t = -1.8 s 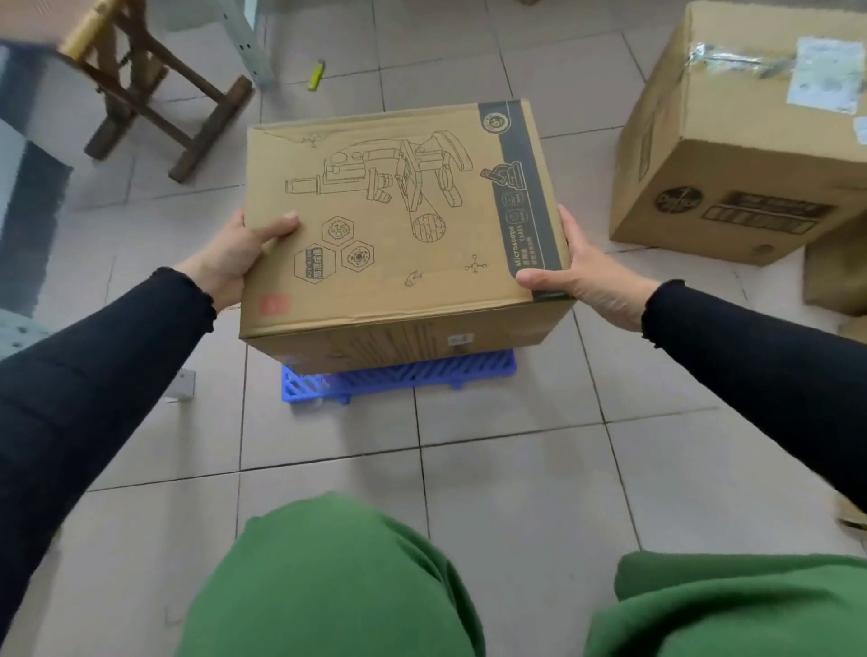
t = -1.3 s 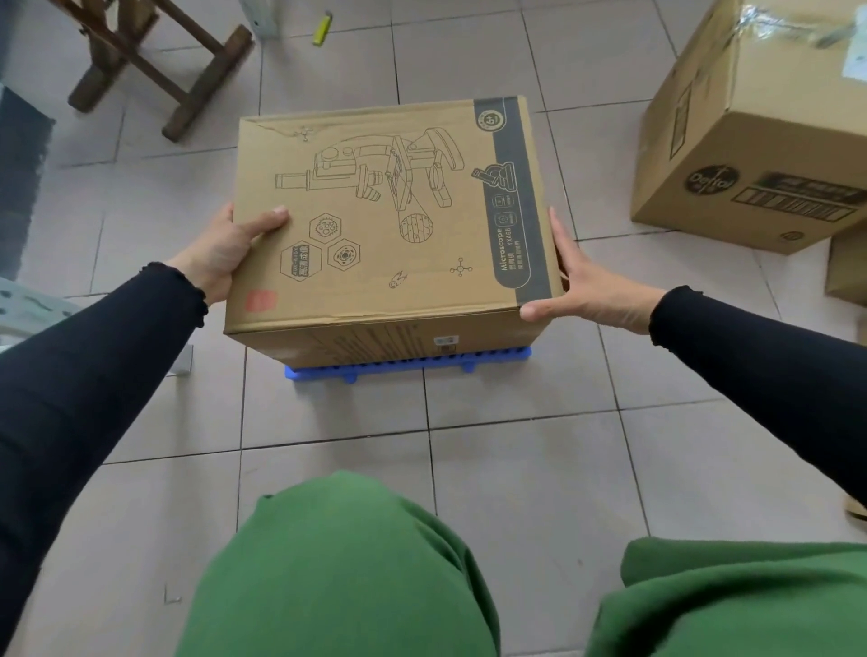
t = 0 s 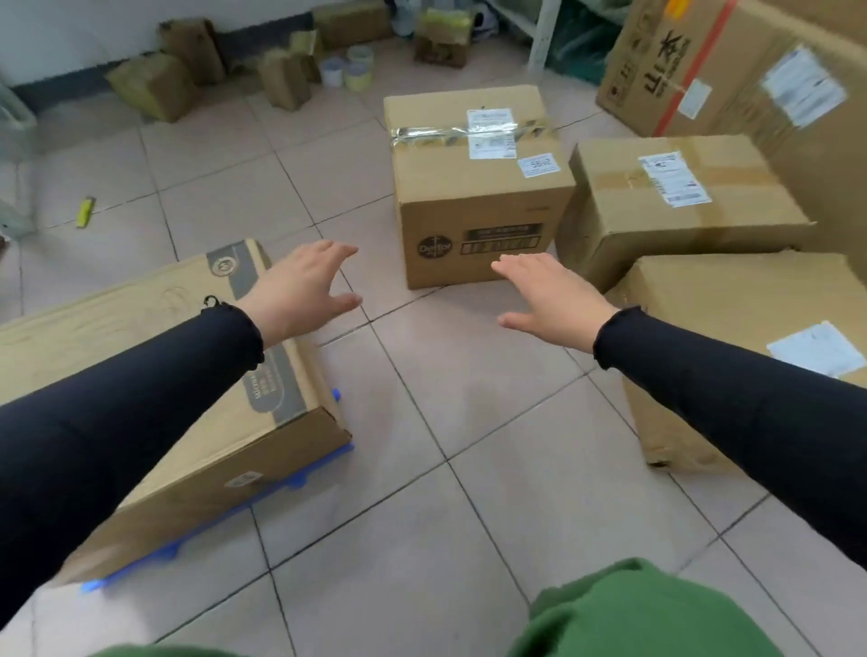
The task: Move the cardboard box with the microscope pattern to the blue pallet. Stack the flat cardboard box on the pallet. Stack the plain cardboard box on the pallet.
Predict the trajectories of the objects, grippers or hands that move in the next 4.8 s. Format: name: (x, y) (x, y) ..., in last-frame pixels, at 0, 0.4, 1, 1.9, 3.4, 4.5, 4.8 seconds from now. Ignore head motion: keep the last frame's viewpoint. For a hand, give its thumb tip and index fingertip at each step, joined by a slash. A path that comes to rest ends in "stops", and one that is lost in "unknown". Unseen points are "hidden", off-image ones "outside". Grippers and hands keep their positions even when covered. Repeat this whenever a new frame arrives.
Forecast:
flat cardboard box: (745, 332) (745, 332) (782, 362) (778, 229) (19, 347) (104, 420) (104, 420)
left hand: (360, 295)/(351, 243) (606, 303)/(598, 257) (734, 356)/(656, 320) (680, 283)/(632, 166) outside (446, 223)/(439, 167) (598, 240)/(587, 199)
right hand: (496, 317)/(496, 259) (724, 322)/(742, 274) outside (863, 389)/outside (210, 394)/(219, 281) (579, 250)/(584, 193) (728, 258)/(747, 210)

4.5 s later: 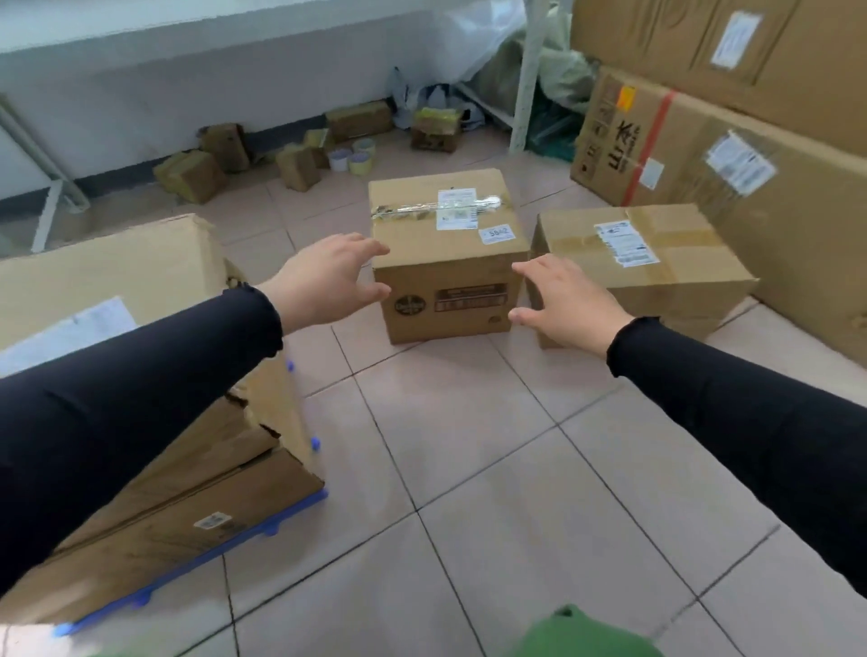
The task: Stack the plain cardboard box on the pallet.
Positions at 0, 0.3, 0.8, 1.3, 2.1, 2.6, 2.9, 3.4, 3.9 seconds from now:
plain taped cardboard box: (643, 271) (643, 271) (627, 277) (632, 262) (360, 0) outside outside outside outside
left hand: (389, 285)/(387, 240) (537, 298)/(529, 262) (583, 287)/(548, 270) (593, 269)/(566, 258) outside outside outside outside (102, 120)/(61, 29)
right hand: (510, 306)/(516, 258) (659, 312)/(675, 269) (715, 324)/(748, 306) (699, 303)/(740, 289) (506, 101)/(535, 79) (98, 288)/(117, 254) (91, 322)/(113, 277) (114, 339)/(149, 287) (357, 226)/(369, 169)

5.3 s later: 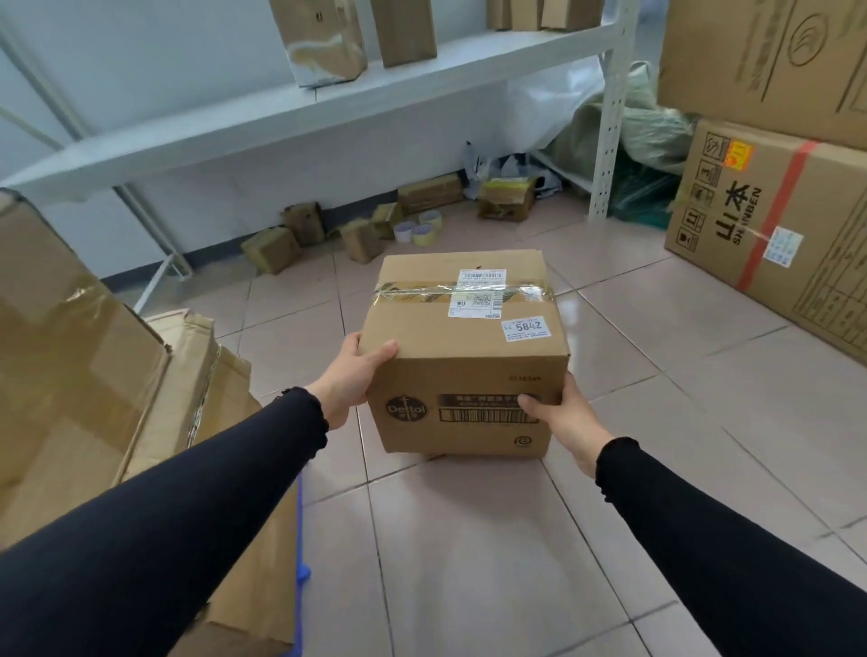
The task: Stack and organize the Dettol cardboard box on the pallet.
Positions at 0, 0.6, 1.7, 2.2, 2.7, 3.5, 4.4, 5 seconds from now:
flat cardboard box: (176, 393) (176, 393) (176, 393) (176, 393) (176, 393) (176, 393) (89, 581) (129, 556)
plain taped cardboard box: (68, 366) (68, 366) (68, 366) outside outside outside outside outside
Dettol cardboard box: (465, 352) outside hidden outside stops
right hand: (521, 396)/(538, 366) outside unknown

